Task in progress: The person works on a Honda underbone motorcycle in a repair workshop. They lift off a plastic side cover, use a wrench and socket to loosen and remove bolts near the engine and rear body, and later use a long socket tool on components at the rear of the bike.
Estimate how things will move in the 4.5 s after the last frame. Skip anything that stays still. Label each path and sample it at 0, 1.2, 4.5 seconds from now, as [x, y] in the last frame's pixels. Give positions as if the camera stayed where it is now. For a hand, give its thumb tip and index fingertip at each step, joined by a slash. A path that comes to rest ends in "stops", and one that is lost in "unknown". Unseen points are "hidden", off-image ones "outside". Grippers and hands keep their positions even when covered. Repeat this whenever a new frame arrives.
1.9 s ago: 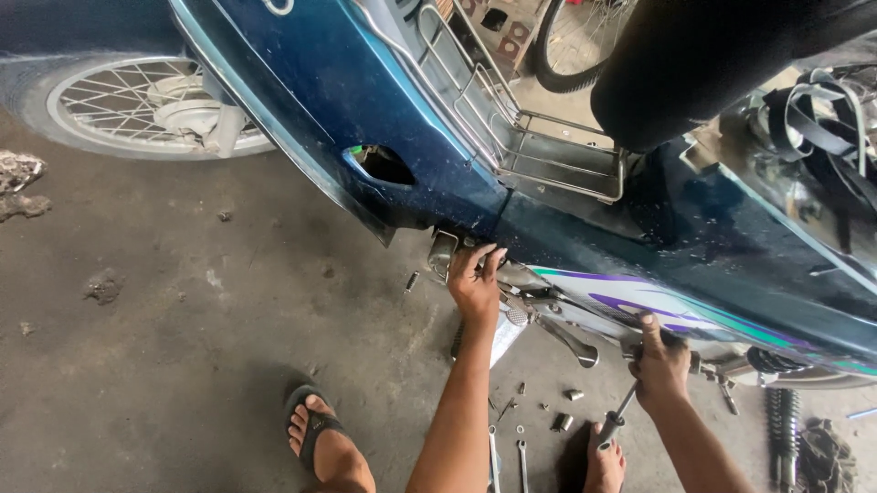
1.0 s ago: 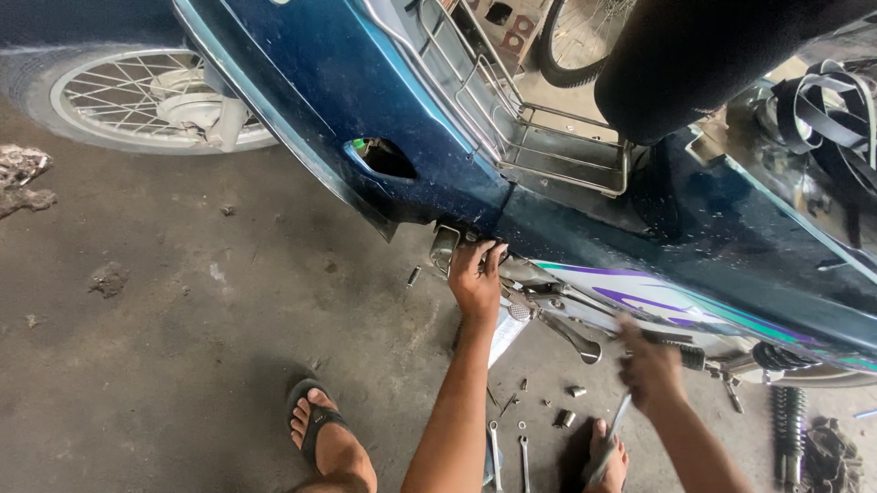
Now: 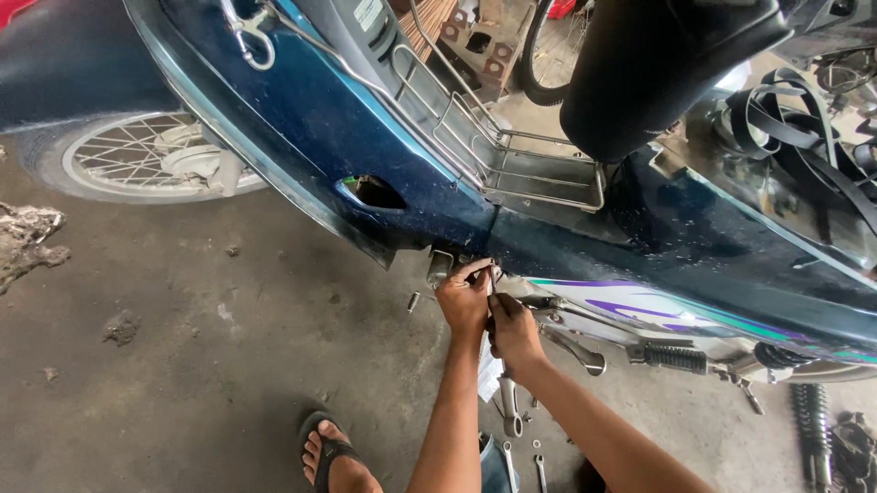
long steel screwdriver with eyelet handle: [503, 353] [484, 352] [448, 355]
left hand: [487, 264]/[487, 258] [484, 272]/[484, 261] [457, 365]/[445, 350]
right hand: [492, 299]/[482, 303] [490, 290]/[486, 301] [466, 300]/[461, 304]

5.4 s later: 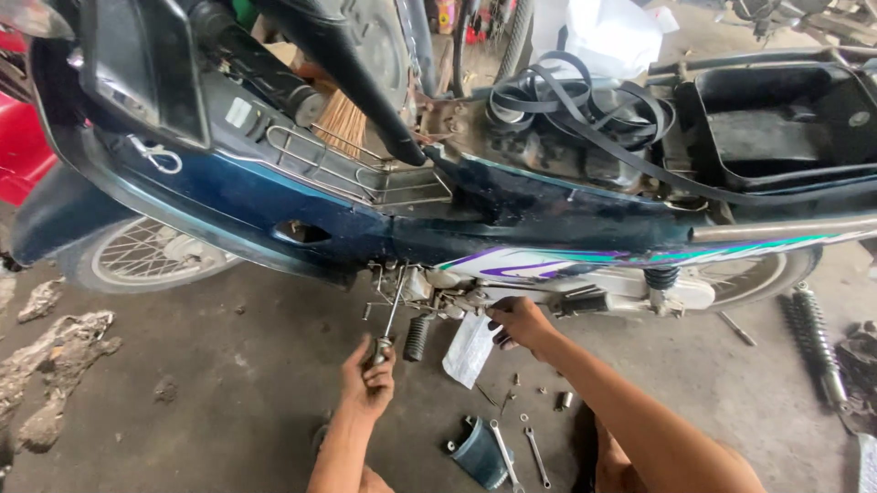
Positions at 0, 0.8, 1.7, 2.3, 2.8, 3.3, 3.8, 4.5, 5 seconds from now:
long steel screwdriver with eyelet handle: [388, 329] [408, 324] [401, 328] [400, 322] [403, 328] [404, 321] stops
left hand: [380, 338]/[390, 349] [389, 329]/[405, 352] [391, 335]/[406, 347] [391, 335]/[391, 342] [386, 332]/[407, 349] [358, 333]/[375, 339] [358, 336]/[368, 328] [393, 327]/[367, 330] [408, 328]/[373, 330]
right hand: [490, 310]/[489, 315] [453, 332]/[455, 337] [452, 330]/[456, 327] [454, 331]/[458, 331] [438, 340]/[443, 335] [398, 327]/[405, 343] [398, 317]/[391, 338] [391, 321]/[382, 341] [400, 318]/[387, 331]

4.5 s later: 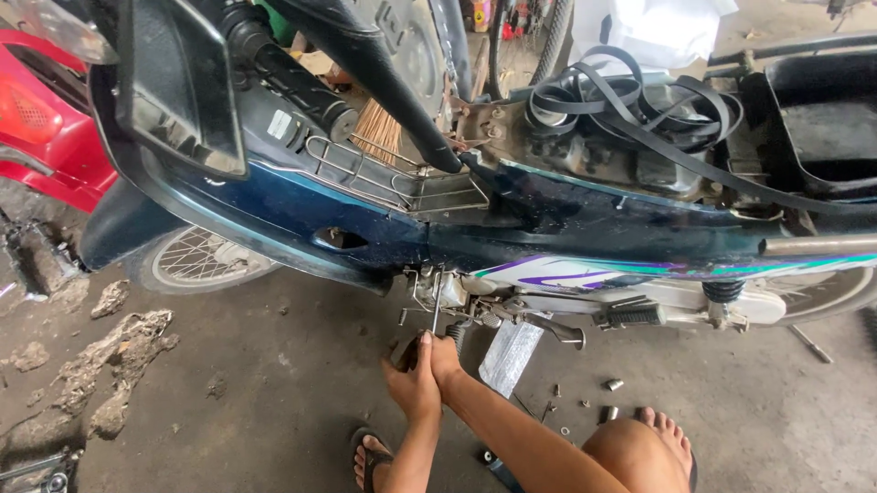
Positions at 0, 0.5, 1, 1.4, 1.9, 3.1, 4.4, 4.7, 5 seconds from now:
long steel screwdriver with eyelet handle: [434, 326] [439, 325] [499, 346] [672, 371] [802, 334] [867, 307] [847, 285] [861, 295] [852, 319]
small dark teal plastic cover: [502, 474] [502, 474] [502, 474] [502, 474] [502, 474] [502, 474] [522, 450] [516, 454] [517, 412]
left hand: [426, 335]/[401, 339] [441, 336]/[407, 338] [452, 351]/[464, 348] [664, 310]/[641, 302] [648, 312]/[633, 310] [541, 410]/[540, 404] [504, 414]/[489, 400] [498, 444]/[483, 416] [504, 422]/[497, 398]
right hand: [424, 328]/[416, 348] [433, 325]/[420, 339] [489, 350]/[485, 366] [683, 347]/[656, 358] [783, 312]/[759, 316] [850, 296]/[836, 320] [830, 274]/[811, 298] [835, 282]/[817, 304] [820, 294]/[803, 336]

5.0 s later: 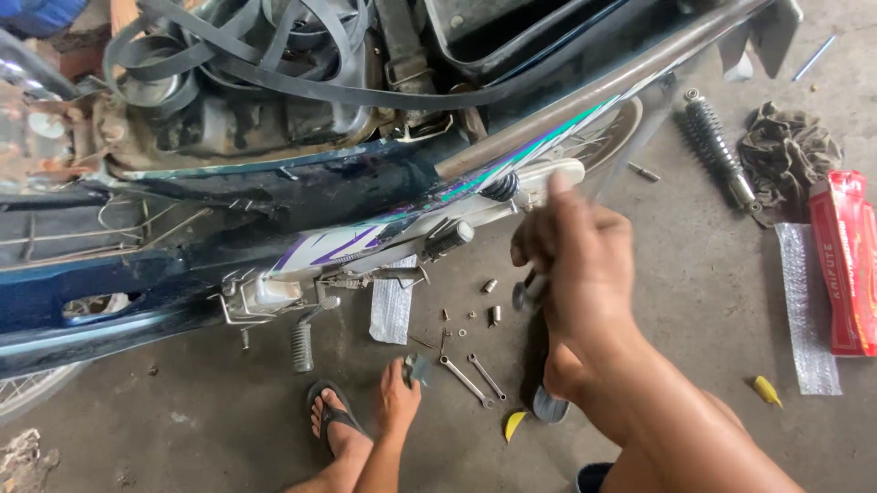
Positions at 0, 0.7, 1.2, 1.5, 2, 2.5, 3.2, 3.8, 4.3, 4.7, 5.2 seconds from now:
long steel screwdriver with eyelet handle: [592, 203] [456, 253] [462, 251] [457, 249] [468, 237] [439, 251] [434, 264] [429, 276] [458, 283] [461, 346] [458, 383]
small dark teal plastic cover: [415, 370] [447, 292] [461, 299] [452, 313] [460, 289] [438, 287] [449, 293] [427, 295] [445, 331] [465, 380] [442, 414]
left hand: [414, 379]/[399, 360] [425, 298]/[429, 278] [432, 322]/[435, 321] [434, 312]/[428, 307] [416, 327]/[429, 292] [411, 310]/[420, 307] [468, 327]/[462, 320] [480, 357]/[470, 352] [457, 405]/[458, 396] [335, 402]/[352, 401] [286, 353]/[292, 336]
right hand: [553, 185]/[553, 245] [470, 292]/[474, 267] [475, 287]/[484, 272] [470, 286]/[484, 276] [476, 266]/[489, 255] [463, 297]/[485, 273] [468, 306]/[477, 284] [453, 318]/[466, 299] [466, 340]/[476, 302] [486, 387]/[503, 356] [469, 423]/[500, 402]

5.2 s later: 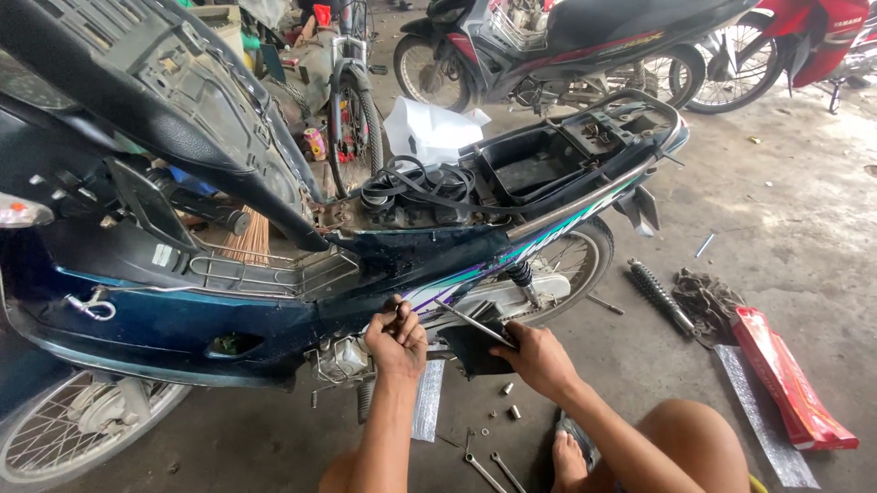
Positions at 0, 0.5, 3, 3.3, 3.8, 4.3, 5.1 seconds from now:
long steel screwdriver with eyelet handle: [486, 330] [494, 333] [707, 253] [822, 84] [711, 75] [628, 115] [630, 103]
small dark teal plastic cover: [478, 348] [488, 355] [647, 275] [766, 117] [685, 101] [608, 126] [611, 124]
right hand: [494, 351]/[510, 342] [503, 355]/[518, 345] [684, 263]/[702, 271] [804, 99]/[808, 118] [699, 83]/[715, 97] [627, 118]/[637, 132] [630, 107]/[638, 122]

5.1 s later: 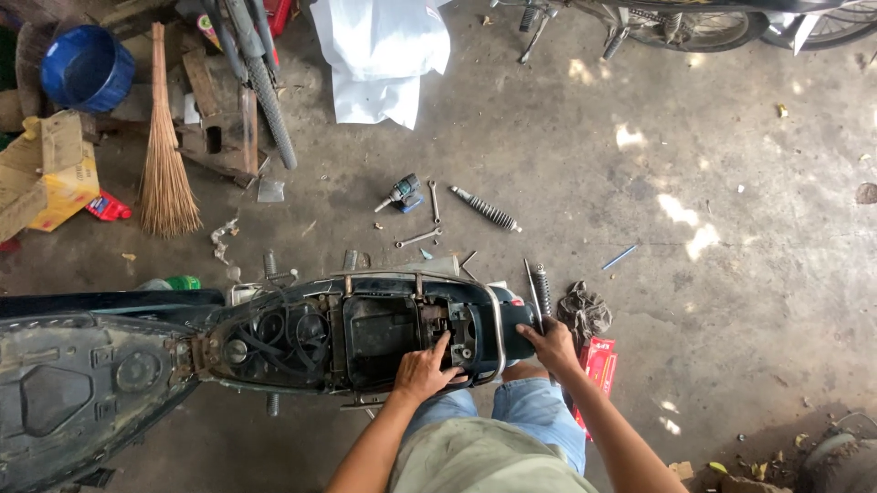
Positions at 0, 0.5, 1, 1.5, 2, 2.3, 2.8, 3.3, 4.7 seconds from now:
long steel screwdriver with eyelet handle: [534, 301] [532, 300] [550, 309] [548, 312] [545, 318] [549, 307] [558, 310] [554, 308] [548, 350]
small dark teal plastic cover: [499, 333] [493, 332] [511, 330] [512, 321] [513, 324] [516, 325] [512, 326] [510, 327] [480, 337]
left hand: [459, 373]/[448, 330] [464, 374]/[450, 334] [487, 350]/[477, 349] [486, 345]/[473, 350] [492, 348]/[478, 353] [496, 346]/[481, 353] [493, 347]/[480, 353] [492, 348]/[476, 356] [450, 367]/[446, 366]
right hand: [519, 327]/[529, 325] [521, 326]/[523, 331] [528, 331]/[531, 327] [534, 328]/[549, 318] [533, 334]/[541, 329] [537, 332]/[541, 328] [535, 331]/[542, 325] [533, 333]/[541, 332] [523, 356]/[530, 350]

